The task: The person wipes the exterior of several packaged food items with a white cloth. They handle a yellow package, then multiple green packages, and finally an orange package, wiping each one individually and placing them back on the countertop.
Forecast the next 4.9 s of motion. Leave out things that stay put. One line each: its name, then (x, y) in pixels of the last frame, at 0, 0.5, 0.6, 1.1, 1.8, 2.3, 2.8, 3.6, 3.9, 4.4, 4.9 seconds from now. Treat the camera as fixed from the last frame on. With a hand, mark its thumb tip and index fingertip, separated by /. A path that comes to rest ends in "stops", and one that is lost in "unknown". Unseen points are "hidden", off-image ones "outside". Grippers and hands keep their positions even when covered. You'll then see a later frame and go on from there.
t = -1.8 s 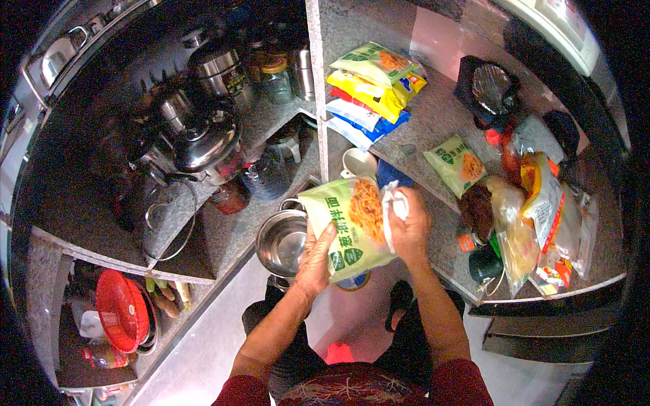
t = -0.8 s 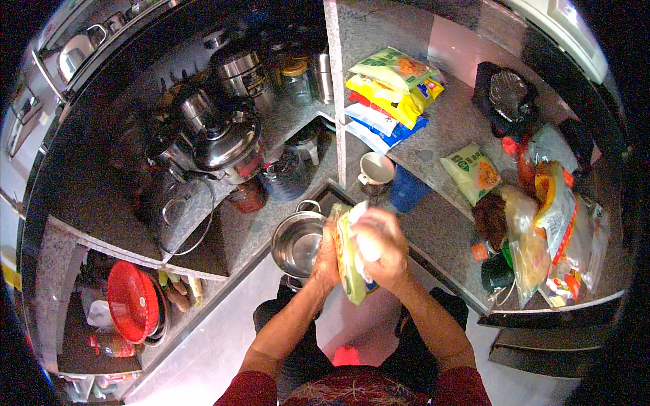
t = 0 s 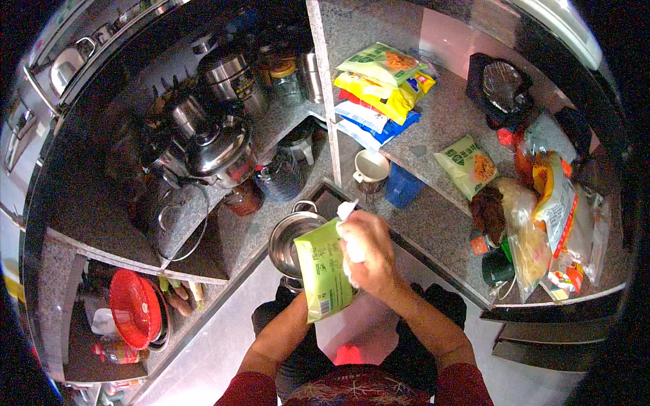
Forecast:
green noodle packet: (325, 269) (325, 270) (327, 269) (358, 239) (354, 247) (359, 219) (343, 219) (337, 214) (326, 211) (319, 208) (346, 212)
white cloth: (350, 239) (362, 228) (367, 222) (402, 197) (347, 231) (335, 235) (381, 218) (378, 218) (372, 217) (372, 218) (338, 223)
left hand: (322, 236)/(345, 234) (325, 240)/(352, 241) (328, 243)/(356, 245) (330, 239)/(351, 225) (365, 275)/(360, 234) (359, 269)/(350, 229) (351, 256)/(338, 213) (343, 251)/(334, 216) (337, 239)/(327, 211) (326, 231)/(321, 207) (299, 220)/(339, 210)
right hand: (346, 244)/(347, 229) (358, 231)/(364, 212) (360, 226)/(367, 206) (393, 197)/(405, 182) (350, 244)/(344, 230) (340, 262)/(335, 237) (379, 218)/(385, 196) (378, 228)/(388, 201) (366, 241)/(377, 214) (369, 240)/(373, 218) (350, 255)/(342, 239)

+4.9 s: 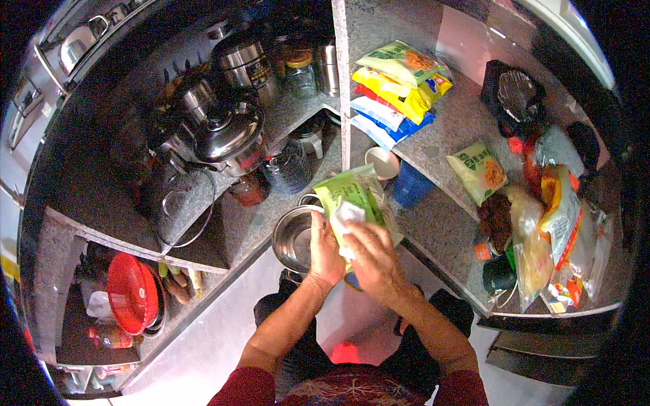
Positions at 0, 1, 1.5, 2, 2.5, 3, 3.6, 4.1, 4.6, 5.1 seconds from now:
green noodle packet: (355, 208) (355, 217) (362, 224) (372, 224) (333, 210) (342, 251) (356, 266) (375, 240) (368, 232) (345, 210)
white cloth: (348, 218) (398, 237) (403, 214) (406, 212) (401, 266) (355, 224) (388, 238) (402, 210) (399, 208) (383, 200)
left hand: (308, 213)/(348, 205) (364, 232)/(353, 207) (364, 254)/(365, 227) (356, 223)/(352, 213) (304, 205)/(319, 202) (341, 217)/(369, 221) (352, 227)/(374, 237) (378, 261)/(374, 230) (374, 252)/(368, 223) (355, 232)/(346, 211)
right hand: (358, 252)/(351, 235) (399, 243)/(394, 226) (401, 210)/(408, 185) (394, 208)/(404, 186) (392, 247)/(390, 235) (354, 247)/(355, 221) (378, 230)/(380, 216) (392, 218)/(398, 201) (404, 208)/(412, 184) (379, 221)/(390, 194)

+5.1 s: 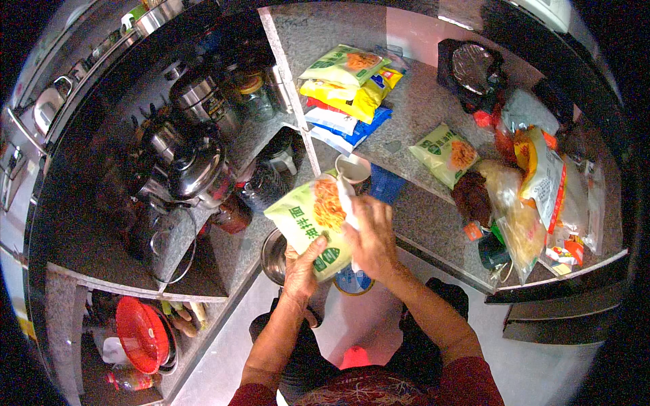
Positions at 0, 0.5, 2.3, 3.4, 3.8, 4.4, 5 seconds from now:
green noodle packet: (315, 221) (296, 220) (337, 225) (327, 225) (330, 222) (364, 282) (346, 295)
white cloth: (347, 205) (334, 215) (309, 236) (374, 225) (328, 238) (386, 255) (320, 256)
left hand: (327, 240)/(316, 222) (296, 227)/(298, 216) (283, 230)/(319, 220) (317, 230)/(313, 217) (310, 227)/(315, 217) (366, 284)/(369, 260) (349, 285)/(347, 268)
right hand: (348, 226)/(353, 198) (346, 245)/(340, 222) (332, 274)/(315, 255) (385, 214)/(375, 192) (340, 273)/(325, 261) (365, 256)/(363, 245) (332, 273)/(332, 263)

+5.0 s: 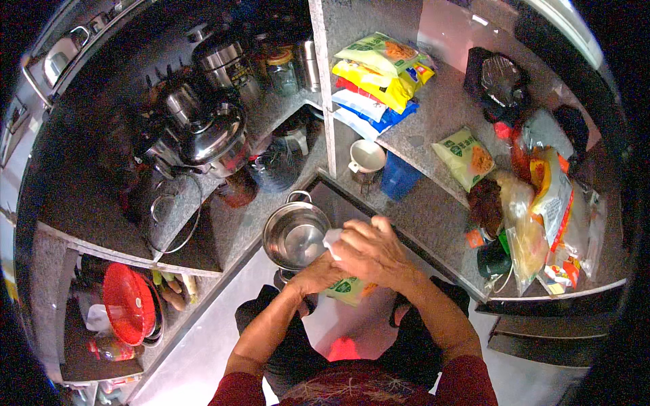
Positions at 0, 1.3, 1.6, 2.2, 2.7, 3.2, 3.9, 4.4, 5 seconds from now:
green noodle packet: (351, 284) (351, 255) (338, 241) (338, 230) (324, 209) (329, 206) (356, 239) (356, 241) (345, 229)
white cloth: (333, 241) (384, 214) (347, 213) (354, 192) (303, 241) (325, 218) (393, 220) (375, 208) (410, 196)
left hand: (356, 274)/(354, 256) (348, 264)/(343, 241) (345, 247)/(342, 228) (331, 228)/(334, 217) (280, 209)/(313, 201) (318, 220)/(318, 211) (350, 248)/(348, 231) (356, 254)/(354, 230) (337, 238)/(335, 223)
right hand: (344, 259)/(346, 249) (383, 182)/(388, 191) (354, 219)/(354, 202) (358, 211)/(357, 189) (325, 275)/(313, 261) (334, 244)/(324, 223) (394, 187)/(387, 190) (377, 203)/(381, 197) (433, 168)/(418, 174)

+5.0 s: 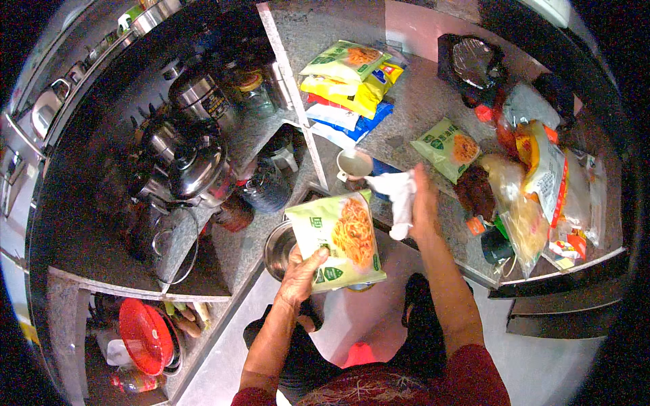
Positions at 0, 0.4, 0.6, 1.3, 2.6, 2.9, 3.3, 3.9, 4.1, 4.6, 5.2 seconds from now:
green noodle packet: (336, 241) (328, 233) (323, 226) (325, 226) (342, 54) stops
green noodle packet: (447, 148) (447, 148) (447, 148) (447, 148) (447, 148) (447, 148) (454, 146) (419, 162) (350, 225) (286, 234) (293, 234)
white cloth: (396, 198) (375, 253) (349, 289) (334, 291) (310, 268) (312, 269) (318, 270) (336, 279) (348, 281) (331, 276) (371, 228)
left hand: (328, 251)/(325, 236) (305, 237)/(324, 228) (299, 233)/(329, 225) (298, 235)/(319, 222) (282, 236)/(298, 227) (282, 236)/(300, 226) (294, 235)/(307, 228) (318, 233)/(350, 239) (301, 227)/(360, 236) (279, 232)/(298, 213) (285, 231)/(305, 213)
right hand: (415, 166)/(401, 175) (354, 217)/(327, 223) (339, 245)/(333, 238) (351, 242)/(346, 215) (344, 56)/(370, 59) (339, 50)/(367, 46) (422, 154)/(433, 133) (432, 175)/(426, 165) (384, 226)/(375, 218) (352, 238)/(349, 206) (377, 209)/(374, 197)

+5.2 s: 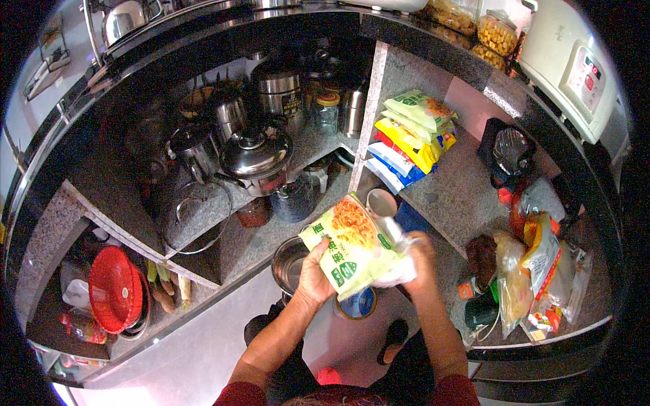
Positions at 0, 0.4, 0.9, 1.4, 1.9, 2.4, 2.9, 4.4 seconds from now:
green noodle packet: (350, 245) (357, 243) (365, 262) (367, 275) (365, 275) (372, 273) (353, 250) (362, 256)
white cloth: (398, 262) (349, 238) (392, 245) (381, 260) (365, 275) (362, 269) (366, 245) (385, 252)
left hand: (328, 241)/(347, 232) (340, 248)/(356, 242) (346, 252)/(356, 246) (364, 259)/(366, 251) (318, 244)/(359, 251) (314, 247)/(349, 252) (331, 239)/(348, 235) (357, 255)/(353, 238)
right hand: (408, 247)/(408, 237) (360, 273)/(361, 259) (398, 219)/(398, 211) (374, 232)/(388, 224) (341, 271)/(332, 261) (336, 271)/(334, 263) (368, 247)/(371, 227) (393, 233)/(393, 215)

